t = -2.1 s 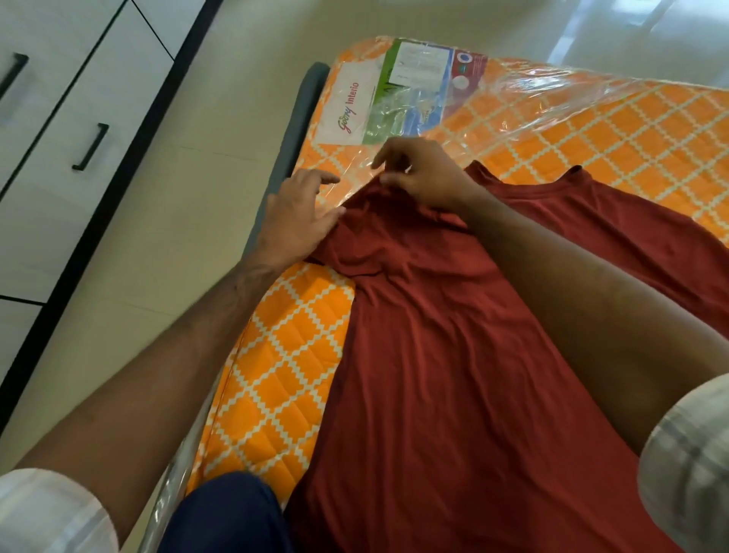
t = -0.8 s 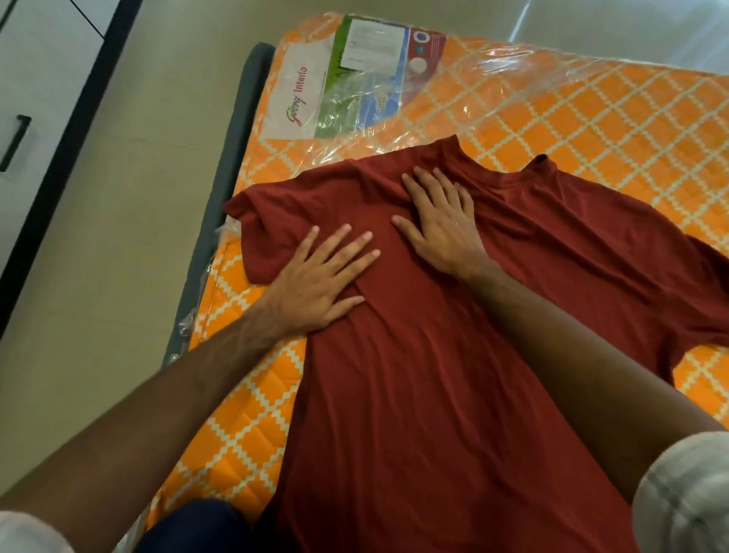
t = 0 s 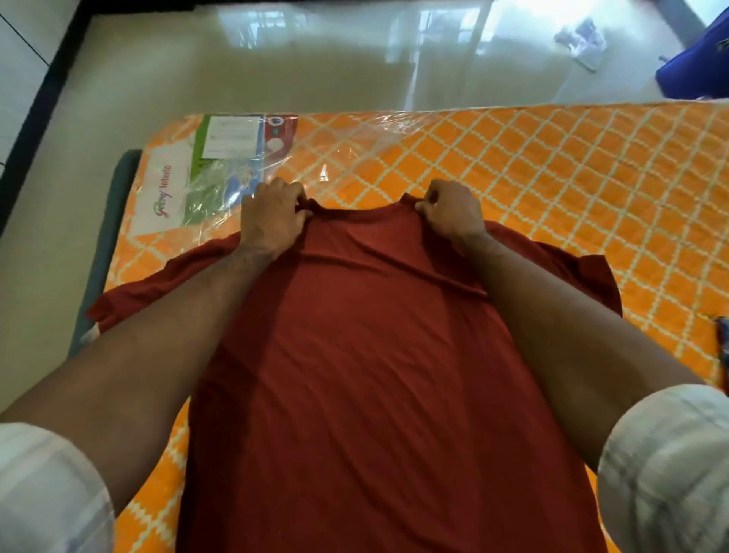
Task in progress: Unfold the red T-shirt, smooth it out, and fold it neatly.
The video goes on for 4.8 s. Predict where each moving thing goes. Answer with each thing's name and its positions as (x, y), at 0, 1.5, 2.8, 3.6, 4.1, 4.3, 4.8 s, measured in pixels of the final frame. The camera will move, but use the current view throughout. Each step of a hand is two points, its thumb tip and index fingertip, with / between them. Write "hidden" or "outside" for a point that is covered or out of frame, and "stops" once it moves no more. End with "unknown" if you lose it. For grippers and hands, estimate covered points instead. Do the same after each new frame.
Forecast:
red T-shirt: (382, 410) (374, 366) (391, 389) (420, 404) (423, 421) (416, 428) (427, 439)
left hand: (311, 211)/(300, 202) (467, 223)/(466, 209) (552, 283)/(527, 239) (580, 356)/(551, 307) (562, 353)/(556, 323) (557, 354)/(546, 317) (563, 342)/(535, 325)
right hand: (417, 205)/(426, 205) (594, 251)/(606, 256) (645, 297)/(655, 284) (580, 528)/(611, 536) outside outside/(597, 544) outside/(594, 523)

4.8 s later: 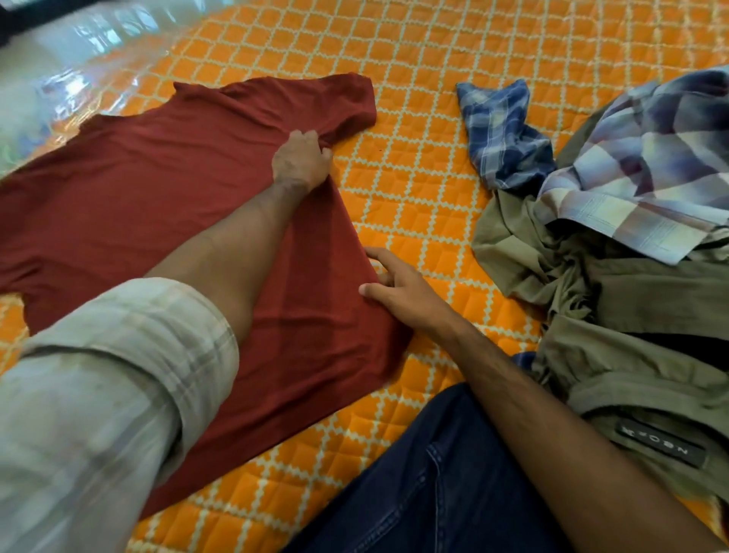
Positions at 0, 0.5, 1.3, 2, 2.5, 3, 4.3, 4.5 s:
red T-shirt: (211, 245) (180, 264) (149, 301) (181, 288) (172, 288) (151, 279) (164, 274) (164, 272)
left hand: (325, 146)/(311, 148) (266, 121)/(262, 136) (173, 203)/(167, 210) (183, 208)/(160, 190) (183, 202)/(178, 189) (162, 201)/(156, 198) (177, 122)/(177, 118) (171, 121)/(167, 123)
right hand: (362, 289)/(356, 252) (286, 306)/(277, 238) (208, 406)/(190, 322) (228, 253)/(229, 245) (218, 109)/(247, 118) (168, 83)/(160, 80) (216, 126)/(233, 128) (221, 138)/(241, 133)

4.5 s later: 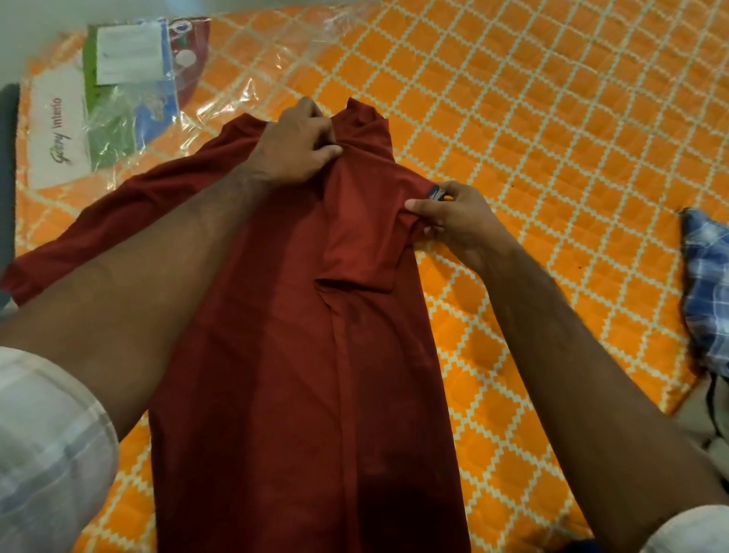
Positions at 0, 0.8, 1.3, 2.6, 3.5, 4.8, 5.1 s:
red T-shirt: (296, 342) (307, 342) (299, 340) (302, 361) (270, 444) (266, 414) (276, 418)
left hand: (340, 152)/(329, 149) (393, 261)/(374, 197) (323, 187)/(327, 187) (328, 351)/(344, 307) (162, 487)/(156, 467) (148, 338)/(116, 289) (181, 320)/(130, 271)
right hand: (408, 206)/(423, 195) (406, 212)/(416, 157) (385, 250)/(374, 216) (346, 398)/(356, 337) outside outside/(156, 539) outside/(181, 542)

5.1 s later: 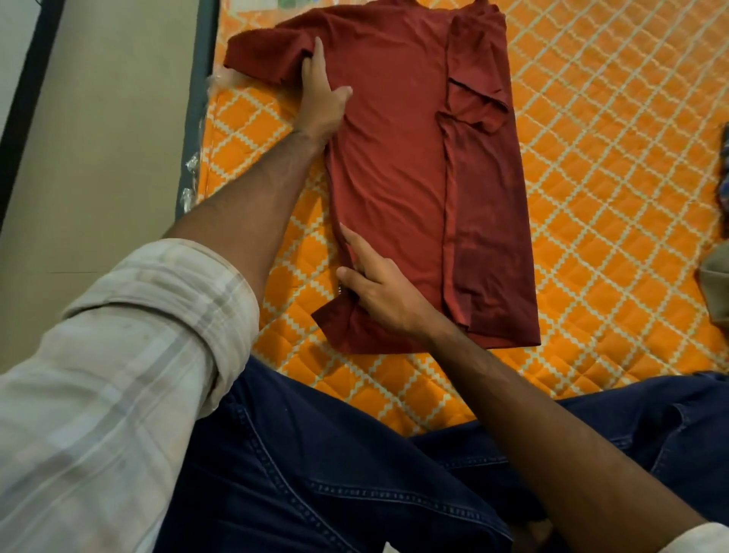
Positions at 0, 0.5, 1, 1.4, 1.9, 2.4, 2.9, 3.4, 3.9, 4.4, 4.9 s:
red T-shirt: (416, 165) (456, 173) (454, 169) (471, 170) (471, 187) (473, 190) (452, 171) (436, 168) (440, 146) stops
left hand: (346, 100)/(317, 57) (452, 88)/(416, 56) (456, 112)/(437, 76) (420, 199)/(411, 180) (387, 334)/(381, 314) (396, 352)/(377, 344) (408, 232)/(406, 195) (389, 120)/(381, 96) (365, 63)/(367, 38) (373, 64)/(381, 19) (371, 65)/(383, 19)
right hand: (342, 268)/(343, 223) (431, 276)/(441, 215) (436, 304)/(432, 252) (441, 327)/(447, 280) (449, 333)/(440, 317) (456, 346)/(443, 340) (439, 250)/(434, 245) (411, 98)/(415, 56) (451, 43)/(446, 25) (406, 52)/(428, 11) (486, 10)/(476, 8)

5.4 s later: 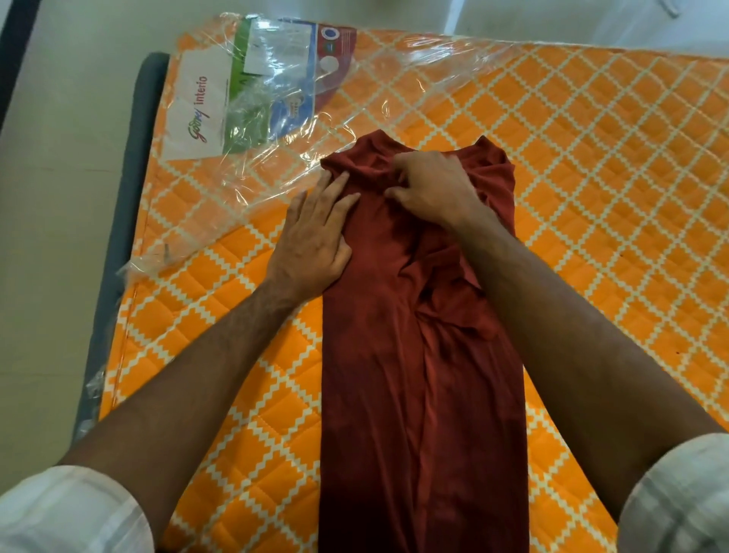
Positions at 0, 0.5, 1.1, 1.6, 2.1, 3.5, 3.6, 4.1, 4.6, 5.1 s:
red T-shirt: (419, 348) (420, 345) (419, 353) (420, 346) (422, 345) (420, 344) (420, 340) (421, 356) (432, 417) (451, 548)
left hand: (339, 237)/(351, 191) (347, 233)/(354, 195) (335, 235)/(347, 191) (409, 243)/(405, 199) (413, 249)/(409, 198) (413, 263)/(412, 215) (406, 264)/(401, 217) (418, 296)/(409, 247) (460, 496)/(450, 423) outside
right hand: (385, 190)/(393, 180) (348, 168)/(361, 163) (445, 209)/(470, 193) (493, 225)/(500, 205) (441, 279)/(470, 263) (448, 275)/(452, 233) (435, 284)/(454, 240) (443, 287)/(460, 244) (459, 462)/(481, 410) outside

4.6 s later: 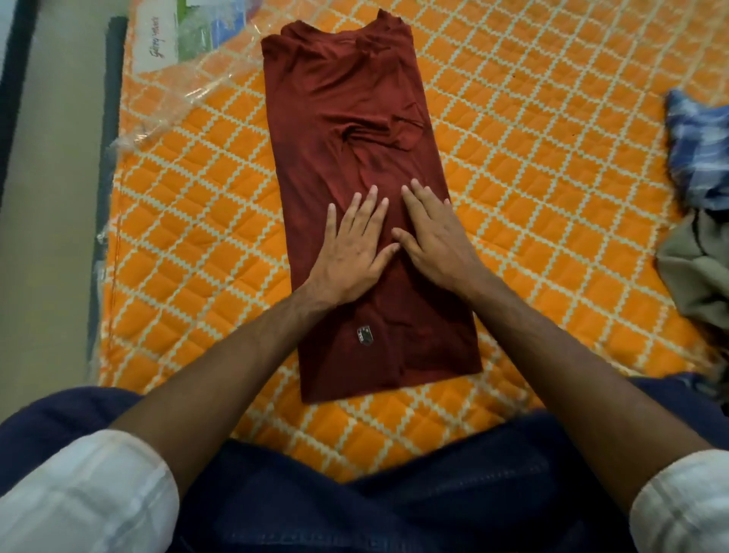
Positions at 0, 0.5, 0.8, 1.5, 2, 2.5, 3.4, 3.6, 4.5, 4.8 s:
red T-shirt: (364, 194) (366, 215) (373, 218) (367, 211) (366, 245) (355, 192) (354, 173) (358, 174) (369, 274) (364, 239)
left hand: (396, 244)/(383, 203) (381, 389)/(367, 327) (381, 384)/(374, 353) (375, 359)/(391, 343) (385, 365)/(381, 353) (358, 206)/(358, 194) (351, 298)/(362, 237) (346, 276)/(363, 228) (313, 370)/(353, 347) (286, 258)/(296, 260)
right hand: (396, 230)/(406, 190) (404, 391)/(393, 322) (418, 384)/(401, 343) (432, 364)/(414, 328) (454, 344)/(413, 337) (417, 204)/(396, 199) (389, 296)/(379, 242) (406, 276)/(392, 247) (459, 365)/(417, 345) (467, 237)/(434, 250)

